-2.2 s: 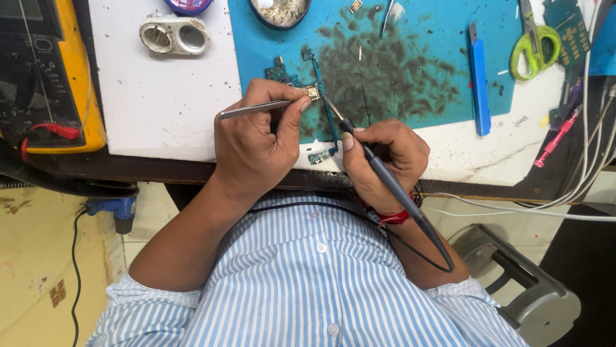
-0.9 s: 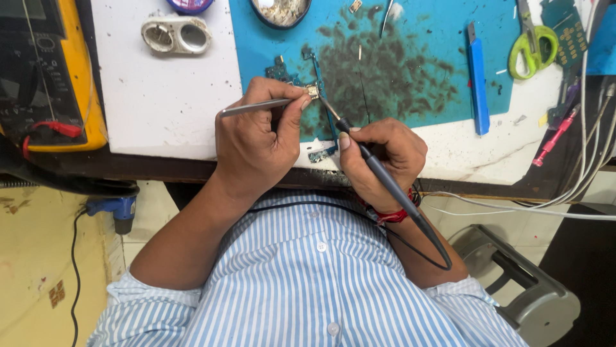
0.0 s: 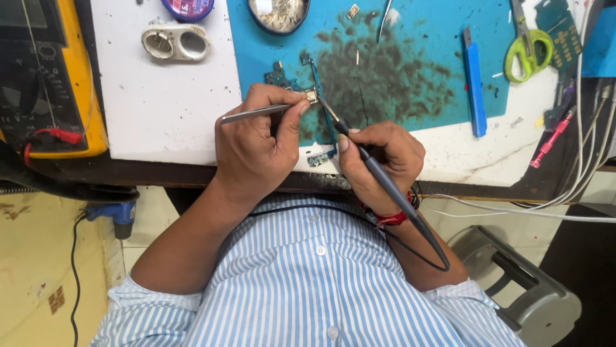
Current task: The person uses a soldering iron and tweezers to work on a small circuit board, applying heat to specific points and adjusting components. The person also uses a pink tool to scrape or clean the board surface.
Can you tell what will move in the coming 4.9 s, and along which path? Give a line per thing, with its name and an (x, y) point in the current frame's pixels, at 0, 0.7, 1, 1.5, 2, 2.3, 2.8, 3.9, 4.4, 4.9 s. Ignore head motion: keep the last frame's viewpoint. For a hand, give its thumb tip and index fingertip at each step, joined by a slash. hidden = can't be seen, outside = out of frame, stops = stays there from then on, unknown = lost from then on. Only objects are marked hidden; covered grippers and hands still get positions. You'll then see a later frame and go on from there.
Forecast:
dark grey soldering iron: (374, 168) (376, 164) (378, 164) (375, 164) (375, 162) (375, 164) (374, 164) (387, 164) (389, 167) (391, 167)
left hand: (307, 95)/(295, 93) (307, 98)/(295, 95) (308, 97)/(296, 97) (306, 99)/(294, 97) (306, 98)/(295, 92) (305, 96)/(295, 92) (304, 98)/(294, 94) outside outside outside
right hand: (344, 136)/(354, 136) (346, 134)/(355, 132) (346, 134)/(355, 132) (345, 135)/(354, 133) (344, 133)/(354, 131) (345, 134)/(354, 132) (344, 135)/(352, 134) (357, 126)/(368, 119) (360, 132)/(372, 126) (363, 130)/(373, 124)

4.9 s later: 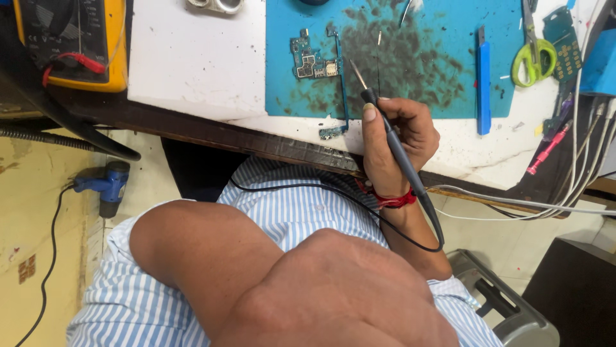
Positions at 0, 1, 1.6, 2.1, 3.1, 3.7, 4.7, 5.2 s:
dark grey soldering iron: (396, 147) (397, 145) (410, 144) (377, 125) (371, 94) (397, 135) (378, 147) (378, 145)
metal tweezers: hidden (250, 106) (179, 84) (207, 44) (260, 90) (280, 81) stops
blue circuit board with long thin arm: (326, 70) (326, 70) (326, 70) (324, 65) (346, 68) (336, 51) stops
left hand: outside (268, 89)/(261, 65) (227, 68)/(215, 52) (226, 35)/(253, 30) (302, 89)/(297, 64) (316, 76)/(313, 69) (312, 78)/(308, 75) (312, 76)/(308, 74)
right hand: (373, 108)/(383, 103) (374, 111)/(389, 101) (387, 98)/(392, 78) (368, 105)/(369, 71) (330, 95)/(381, 49) (380, 98)/(394, 77) (348, 114)/(359, 111) (348, 111)/(359, 108)

